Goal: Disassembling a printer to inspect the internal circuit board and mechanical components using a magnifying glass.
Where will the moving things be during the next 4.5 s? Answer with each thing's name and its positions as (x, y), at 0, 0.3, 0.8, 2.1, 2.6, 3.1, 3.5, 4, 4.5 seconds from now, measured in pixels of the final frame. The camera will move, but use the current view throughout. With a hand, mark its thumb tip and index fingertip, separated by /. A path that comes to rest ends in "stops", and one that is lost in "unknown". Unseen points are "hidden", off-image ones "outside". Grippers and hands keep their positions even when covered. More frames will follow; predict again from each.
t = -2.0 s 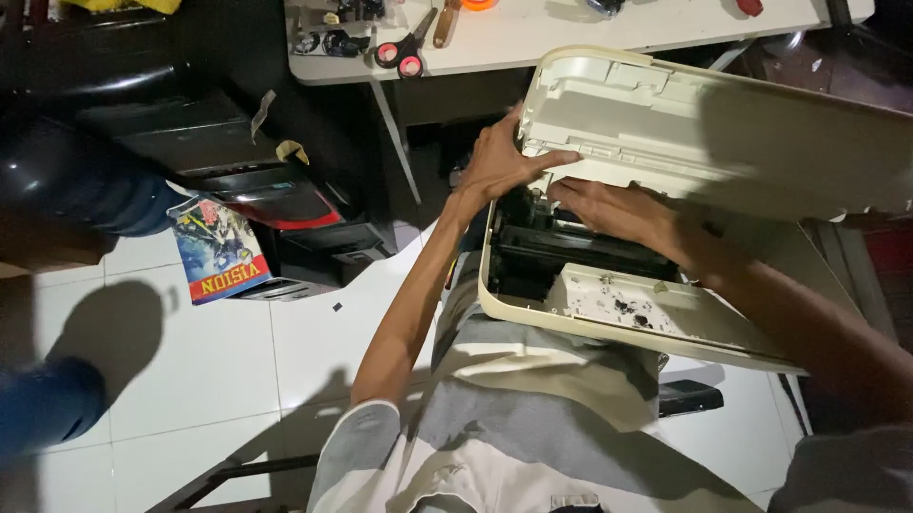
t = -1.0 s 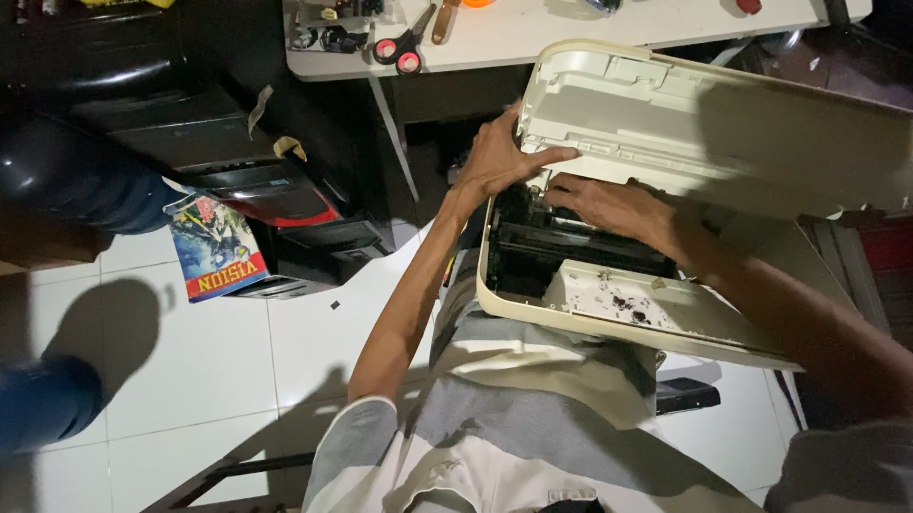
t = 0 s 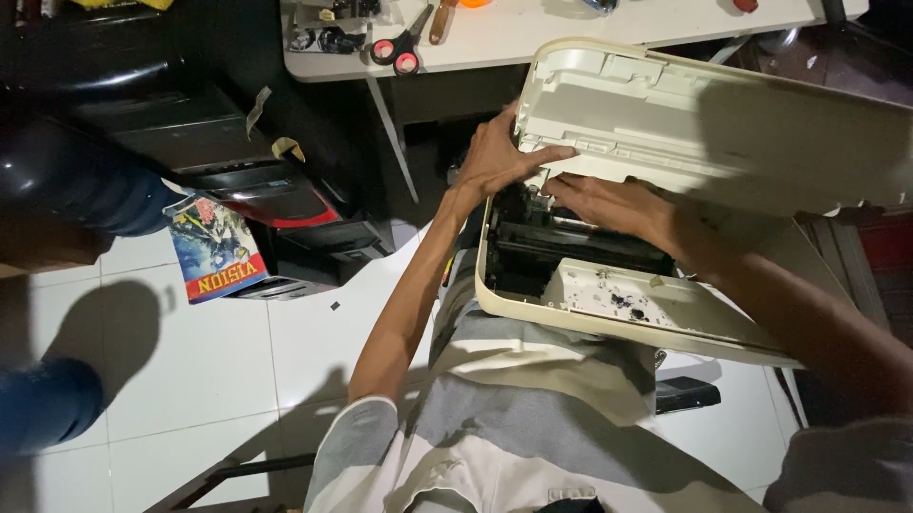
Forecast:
left hand: (576, 150)/(535, 96) (579, 151)/(533, 97) (577, 154)/(536, 114) (577, 147)/(541, 117) (582, 149)/(532, 106) (575, 148)/(538, 119) (577, 150)/(540, 121) (579, 151)/(535, 109) (576, 151)/(538, 121)
right hand: (569, 205)/(554, 193) (575, 207)/(559, 195) (575, 205)/(556, 195) (583, 179)/(567, 176) (572, 212)/(551, 209) (574, 210)/(544, 203) (571, 211)/(546, 202) (583, 203)/(552, 198) (574, 204)/(552, 201)

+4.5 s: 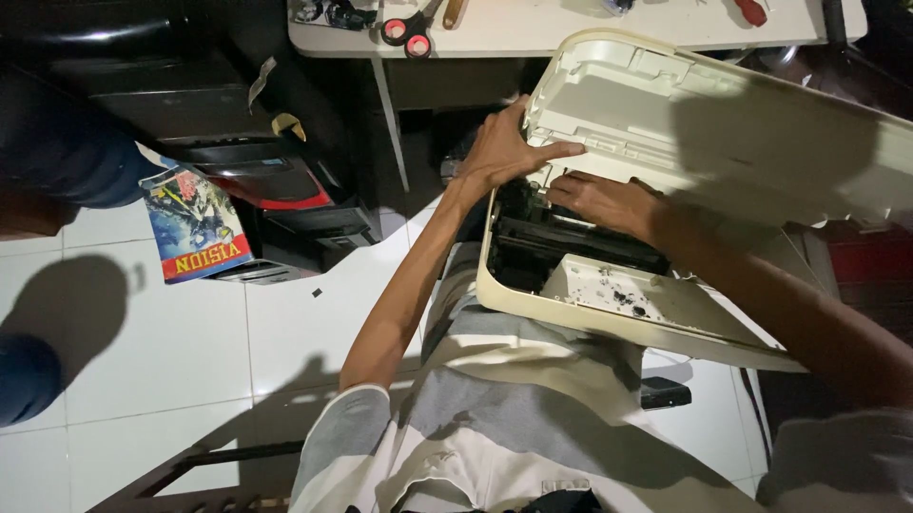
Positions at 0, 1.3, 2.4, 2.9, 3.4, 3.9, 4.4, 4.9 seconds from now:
left hand: (586, 148)/(546, 116) (589, 149)/(550, 115) (580, 147)/(549, 97) (580, 148)/(552, 101) (577, 151)/(545, 99) (578, 153)/(549, 103) (581, 153)/(547, 103) (585, 153)/(555, 109)
right hand: (571, 202)/(549, 198) (571, 206)/(557, 204) (577, 200)/(545, 194) (570, 203)/(548, 195) (584, 229)/(559, 200) (612, 178)/(562, 189) (579, 209)/(550, 204) (578, 210)/(550, 204)

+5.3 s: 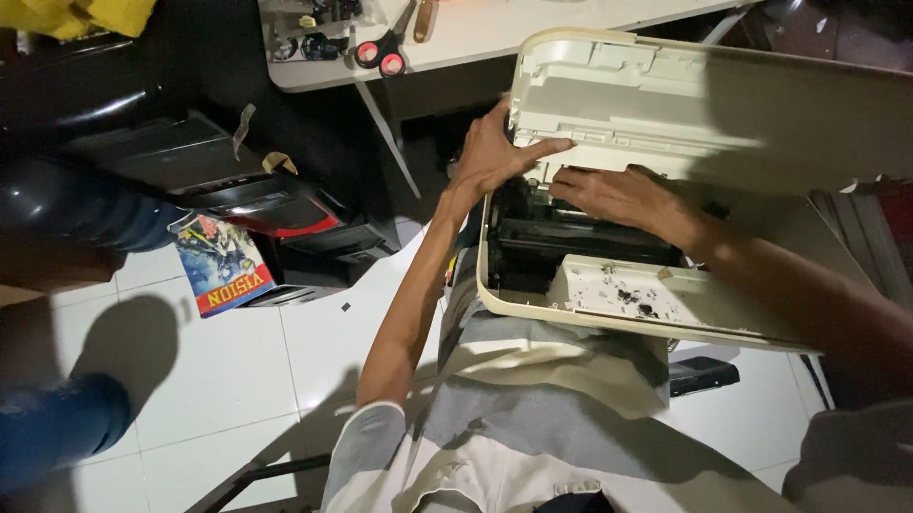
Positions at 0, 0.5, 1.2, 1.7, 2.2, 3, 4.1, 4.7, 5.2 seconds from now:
right hand: (586, 200)/(551, 188) (587, 196)/(547, 190) (572, 201)/(557, 201) (560, 205)/(547, 202) stops

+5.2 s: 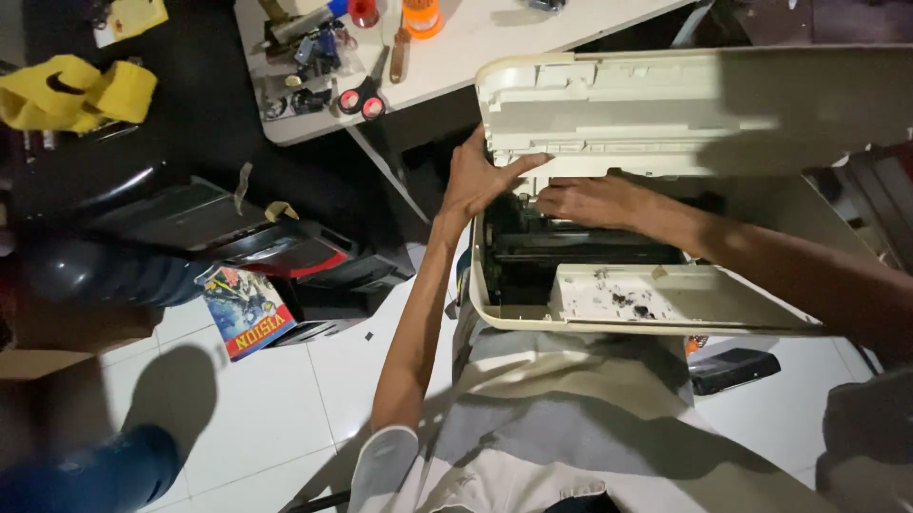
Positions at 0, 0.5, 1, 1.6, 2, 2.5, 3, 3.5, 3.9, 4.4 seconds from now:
cream-colored printer with hinged lid: (676, 197) (681, 193) (681, 193) (677, 192) (679, 195) (669, 195) (658, 194) (649, 191) (654, 193) (654, 197)
right hand: (554, 212)/(547, 208) (550, 213)/(541, 207) (543, 209)/(539, 209) (538, 211)/(529, 203) (547, 208)/(539, 206) (549, 217)/(524, 208) (519, 229)/(506, 214) (516, 232)/(493, 215) (501, 249)/(480, 219) (497, 227)/(490, 215)

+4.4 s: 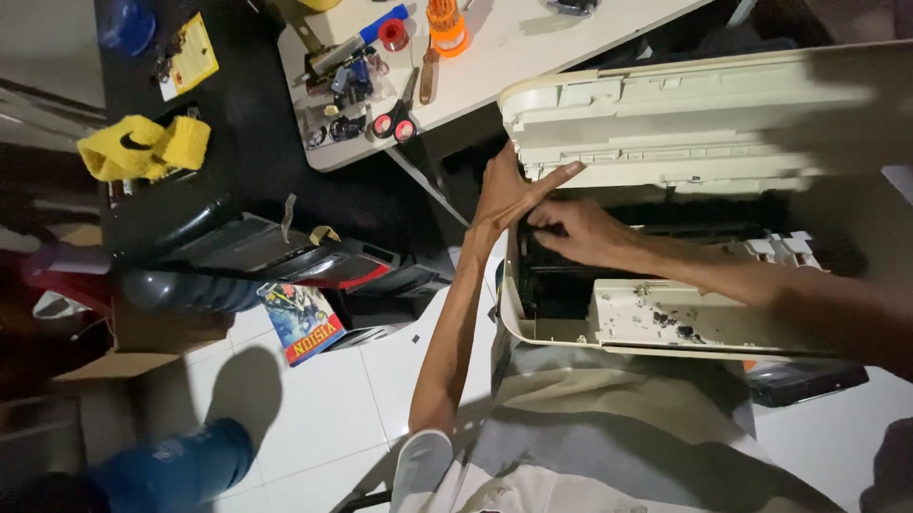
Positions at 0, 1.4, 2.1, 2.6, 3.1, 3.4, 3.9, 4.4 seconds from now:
cream-colored printer with hinged lid: (708, 205) (700, 210) (695, 210) (696, 210) (695, 206) (688, 205) (693, 220) (697, 233)
left hand: (594, 160)/(528, 130) (592, 168)/(533, 134) (582, 169)/(528, 123) (582, 170)/(528, 122) (574, 171)/(544, 138) (573, 169)/(544, 133) (578, 172)/(539, 158) (582, 172)/(517, 174)
right hand: (538, 238)/(530, 225) (545, 222)/(548, 222) (565, 231)/(569, 238) (569, 236)/(571, 239) (647, 267)/(640, 271) (725, 342)/(677, 275) (733, 389)/(671, 325) (696, 409)/(664, 337)

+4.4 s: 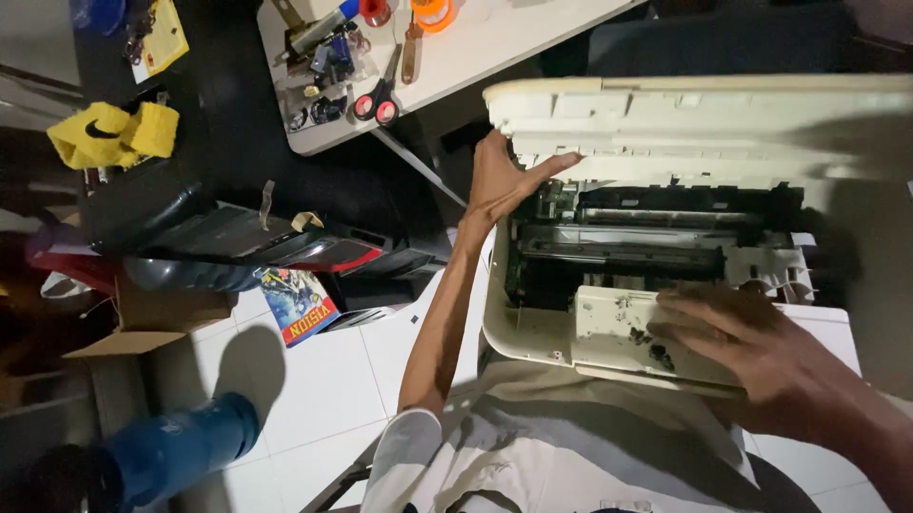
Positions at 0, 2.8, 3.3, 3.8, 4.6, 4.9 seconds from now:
cream-colored printer with hinged lid: (692, 222) (714, 221) (718, 193) (726, 165) (732, 151) (737, 148)
left hand: (573, 157)/(506, 158) (488, 105)/(540, 92) (531, 113)/(535, 89) (539, 140)/(545, 93) (546, 119)/(556, 95) (503, 122)/(504, 98)

